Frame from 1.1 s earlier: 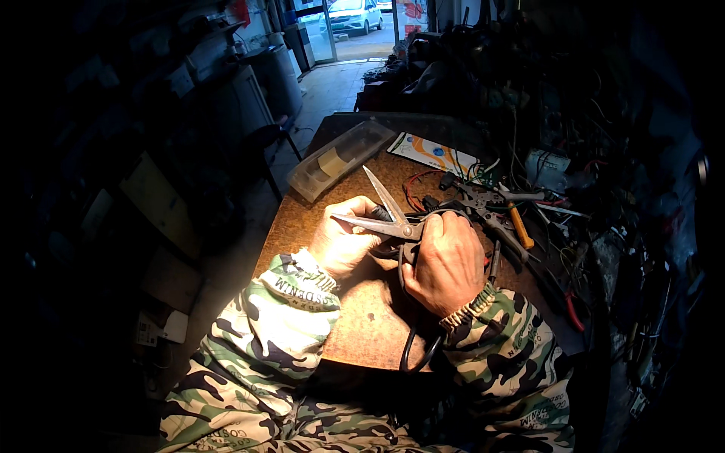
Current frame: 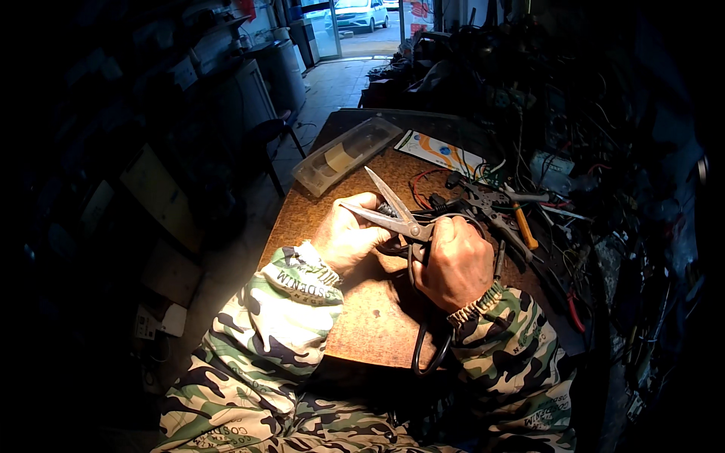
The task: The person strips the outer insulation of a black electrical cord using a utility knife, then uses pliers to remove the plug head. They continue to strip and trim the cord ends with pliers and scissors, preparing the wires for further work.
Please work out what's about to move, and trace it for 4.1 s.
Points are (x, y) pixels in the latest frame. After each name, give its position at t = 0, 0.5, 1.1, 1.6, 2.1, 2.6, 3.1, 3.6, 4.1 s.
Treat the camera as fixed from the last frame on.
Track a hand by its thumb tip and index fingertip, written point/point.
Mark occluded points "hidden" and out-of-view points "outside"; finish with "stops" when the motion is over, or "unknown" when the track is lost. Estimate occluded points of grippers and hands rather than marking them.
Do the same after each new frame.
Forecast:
black electrical cord: (420, 334) (421, 333) (427, 327) (423, 329) (419, 320) (416, 319) (421, 319) (409, 318) (404, 318)
left hand: (402, 230)/(402, 218) (401, 236)/(403, 227) (411, 238)/(413, 232) (396, 238)/(403, 230) (397, 230)/(406, 219) (399, 228)/(401, 220) (407, 237)/(411, 233) (400, 239)/(406, 237) (399, 236)/(404, 233)

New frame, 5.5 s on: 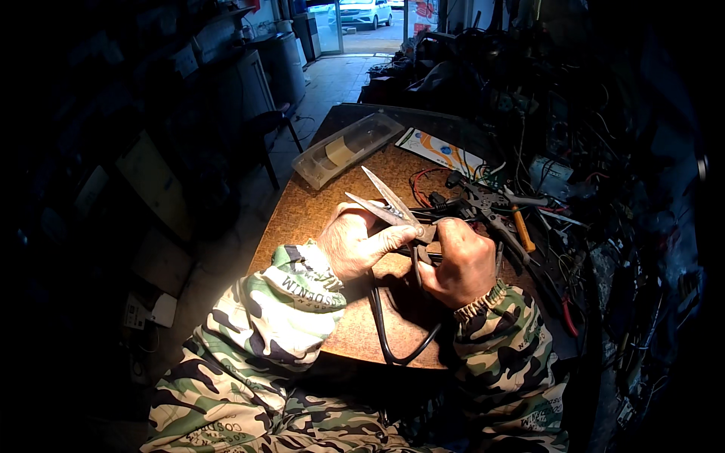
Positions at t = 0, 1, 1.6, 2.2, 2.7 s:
large metal scissors: (419, 231) (417, 238) (459, 200) (452, 216) (480, 220)
black electrical cord: (378, 317) (375, 318) (378, 307) (380, 294) (402, 281)
left hand: (412, 234)/(413, 230) (408, 251)/(409, 240) (403, 240)/(367, 236) (396, 206)/(397, 205) (394, 205)/(389, 200)
right hand: (420, 259)/(442, 239) (425, 263)/(440, 238) (435, 216)/(443, 231) (449, 236)/(475, 227) (484, 250)/(502, 222)

